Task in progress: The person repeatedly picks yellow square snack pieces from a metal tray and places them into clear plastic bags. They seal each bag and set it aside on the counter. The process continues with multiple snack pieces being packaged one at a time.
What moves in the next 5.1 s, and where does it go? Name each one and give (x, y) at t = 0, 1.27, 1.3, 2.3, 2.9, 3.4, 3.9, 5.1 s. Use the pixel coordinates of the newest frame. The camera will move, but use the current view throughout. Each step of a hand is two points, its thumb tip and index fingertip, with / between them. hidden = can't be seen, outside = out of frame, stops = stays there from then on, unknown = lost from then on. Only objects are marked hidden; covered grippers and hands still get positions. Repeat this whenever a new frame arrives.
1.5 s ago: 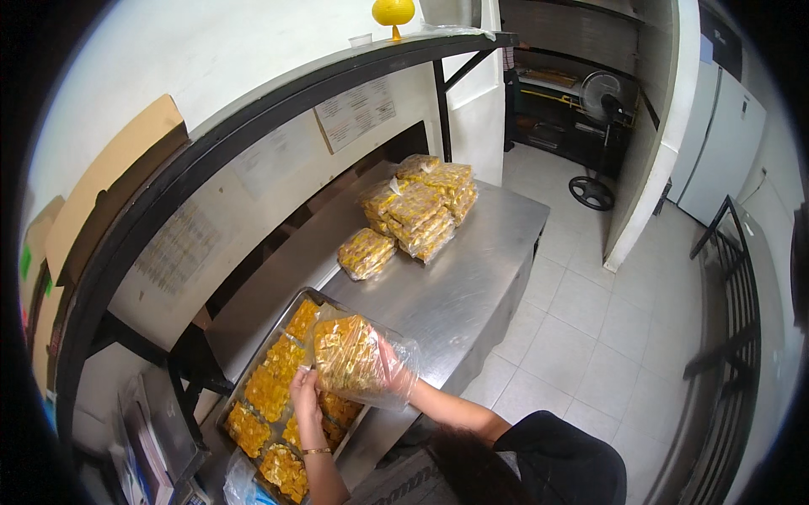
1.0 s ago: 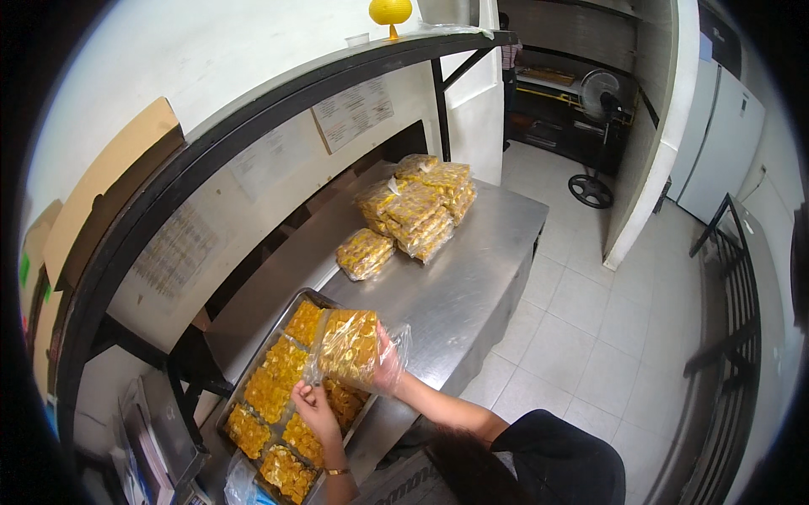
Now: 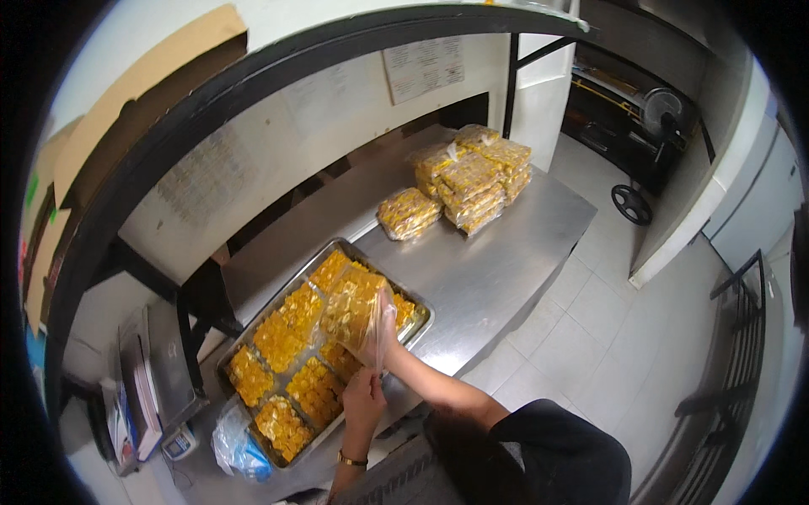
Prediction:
clear plastic bag filled with yellow snacks: (355, 311) (330, 387) (331, 385) (300, 357) (320, 406) (325, 404) (335, 379) (337, 380)
left hand: (377, 377)/(374, 373) (343, 440)/(339, 435) (340, 442)/(338, 438) (346, 406)/(278, 401) (323, 406)/(306, 389) (305, 385)/(309, 374) (299, 388)/(306, 376) (322, 363)/(322, 352)
right hand: (383, 294)/(369, 292) (336, 406)/(310, 387) (335, 405)/(309, 385) (301, 368)/(288, 353) (263, 395)/(268, 388) (264, 430)/(264, 413) (310, 373)/(300, 349) (312, 379)/(288, 384)

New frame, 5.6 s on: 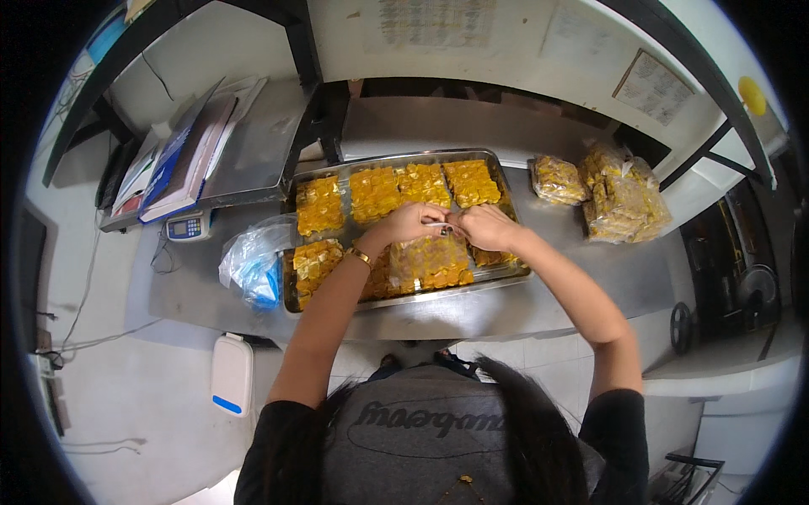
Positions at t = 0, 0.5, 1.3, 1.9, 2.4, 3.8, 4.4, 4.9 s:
clear plastic bag filled with yellow snacks: (427, 259) (564, 229) (386, 238) (392, 243) (387, 244) (445, 213) (557, 172) (561, 175)
clear plastic bag: (254, 254) (254, 254) (254, 254) (254, 254) (254, 254) (254, 254) (251, 251) (312, 226)
left hand: (440, 232)/(446, 224) (527, 218)/(527, 201) (403, 239)/(404, 232) (401, 239)/(405, 234) (402, 235)/(406, 233) (441, 188)/(434, 183) (276, 251)/(275, 252) (308, 240)/(308, 233)
right hand: (460, 228)/(462, 229) (524, 219)/(511, 238) (413, 236)/(411, 235) (408, 240)/(411, 238) (411, 240)/(414, 235) (444, 240)/(450, 220) (575, 165)/(575, 168) (532, 153)/(531, 143)

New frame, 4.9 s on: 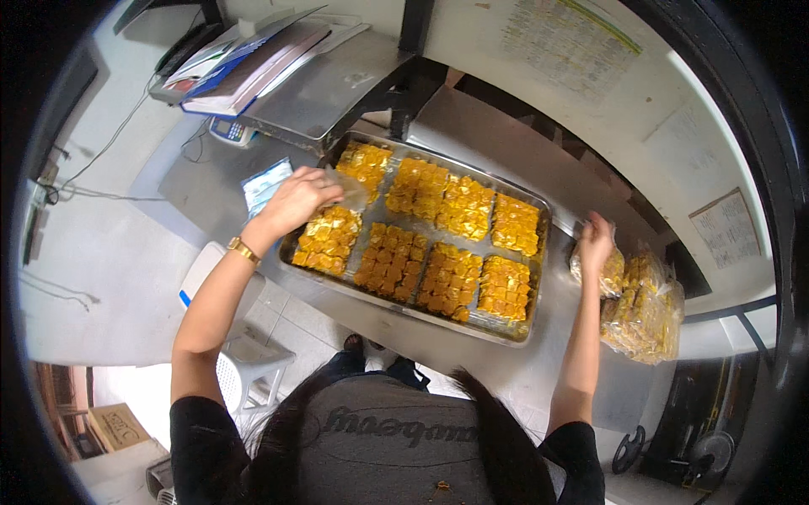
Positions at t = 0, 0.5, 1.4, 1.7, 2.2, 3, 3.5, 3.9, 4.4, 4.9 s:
clear plastic bag: (339, 191) (367, 223) (406, 259) (417, 263) (427, 276) (424, 288) (432, 274) (477, 209) (445, 281) (496, 230)
left hand: (329, 202)/(332, 196) (368, 215)/(370, 197) (416, 273)/(417, 277) (418, 278)/(415, 282) (399, 229)/(402, 237) (403, 261)/(405, 239) (398, 261)/(403, 254) (413, 212)/(439, 180) (416, 272)/(418, 265) (418, 236)/(438, 215)
right hand: (586, 226)/(590, 216) (392, 229)/(396, 216) (431, 281)/(436, 277) (447, 281)/(453, 280) (462, 301)/(472, 299) (460, 282)/(464, 272) (478, 282)/(479, 268) (525, 232)/(534, 197) (478, 292)/(473, 282) (539, 269)/(536, 248)

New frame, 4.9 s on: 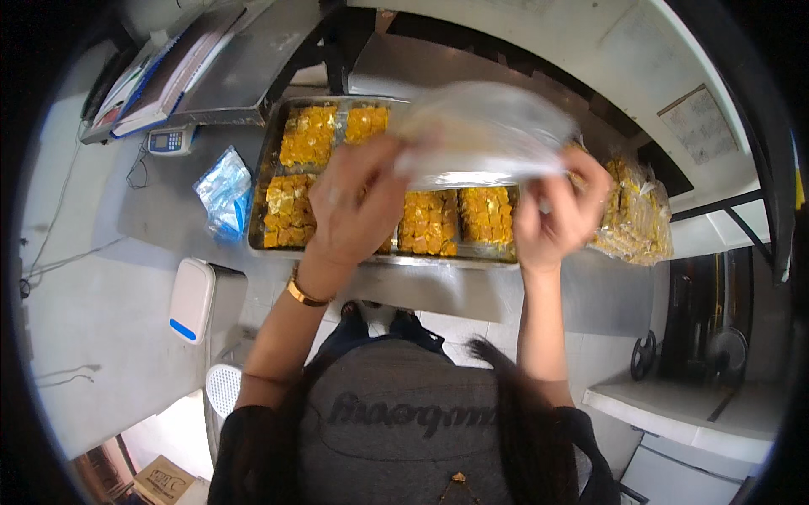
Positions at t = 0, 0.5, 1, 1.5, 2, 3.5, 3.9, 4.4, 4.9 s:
clear plastic bag: (483, 133) (367, 185) (367, 190) (377, 185) (393, 182) (358, 192) (361, 195) (363, 201) (355, 195)
block of yellow square snacks: (429, 222) (429, 222) (429, 222) (426, 213) (432, 213) (411, 232) (404, 227) (403, 208) (399, 203)
left hand: (393, 172)/(410, 144) (361, 216)/(341, 190) (371, 228)/(352, 198) (442, 245)/(412, 194) (445, 246)/(419, 194) (328, 237)/(333, 204) (356, 253)/(362, 218) (395, 251)/(400, 216) (395, 209)/(385, 197)
right hand: (528, 182)/(521, 160) (449, 235)/(469, 226) (450, 219)/(451, 219) (454, 237)/(459, 224) (462, 211)/(447, 212) (441, 220)/(409, 217) (435, 213)/(407, 205) (431, 204)/(403, 192) (422, 194)/(394, 187)

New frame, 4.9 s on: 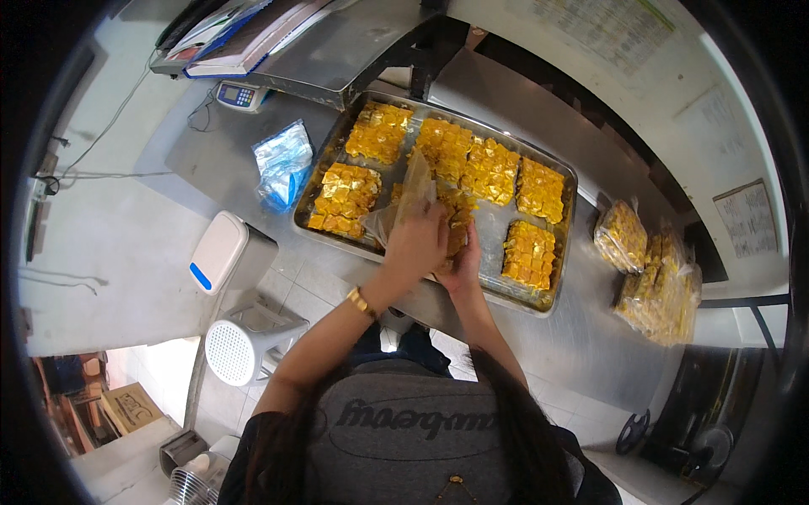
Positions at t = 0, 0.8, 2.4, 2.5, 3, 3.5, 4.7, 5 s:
clear plastic bag: (407, 205) (413, 215) (431, 211) (424, 212) (423, 213) (430, 212) (427, 203) (431, 187)
block of yellow square snacks: (449, 225) (421, 220) (433, 213) (426, 216) (426, 212) (432, 210) (429, 203) (433, 191)
left hand: (442, 228)/(435, 213) (484, 220)/(482, 212) (471, 257)/(470, 243) (484, 223)/(481, 210) (500, 260)/(500, 244) (436, 272)/(432, 258) (392, 182)/(387, 173) (388, 167)/(384, 157)
right hand: (471, 220)/(445, 205) (462, 232)/(438, 218) (483, 211)/(456, 199) (478, 214)/(453, 203) (467, 222)/(448, 210) (474, 217)/(442, 199) (452, 196)/(439, 197) (473, 215)/(477, 207)

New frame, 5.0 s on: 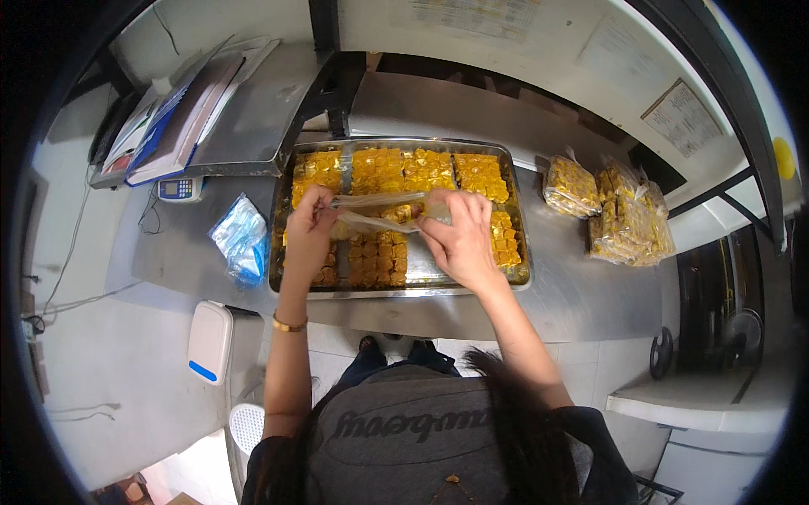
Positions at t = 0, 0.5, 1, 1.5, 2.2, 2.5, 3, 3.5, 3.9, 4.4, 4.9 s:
clear plastic bag: (379, 215) (363, 251) (367, 262) (366, 243) (388, 254) (386, 250) (378, 238) (381, 255) (397, 251) (408, 247) (603, 220)
block of yellow square snacks: (383, 217) (366, 259) (370, 265) (377, 250) (392, 256) (389, 252) (384, 241) (386, 259) (397, 253) (406, 251) (611, 226)
left hand: (336, 210)/(329, 204) (359, 282)/(352, 245) (365, 262)/(365, 243) (353, 225)/(367, 224) (389, 231)/(391, 213) (374, 227)/(379, 220) (357, 225)/(366, 228) (365, 224)/(374, 215) (408, 217)/(413, 223) (416, 224)/(416, 220) (541, 216)/(553, 228)
right hand: (425, 225)/(426, 217) (363, 203)/(364, 203) (319, 239)/(331, 223) (366, 226)/(381, 189) (335, 228)/(336, 217) (334, 214)/(336, 202) (373, 240)/(389, 210) (353, 232)/(345, 187) (358, 155)/(368, 178) (432, 221)/(425, 206) (501, 212)/(497, 214)

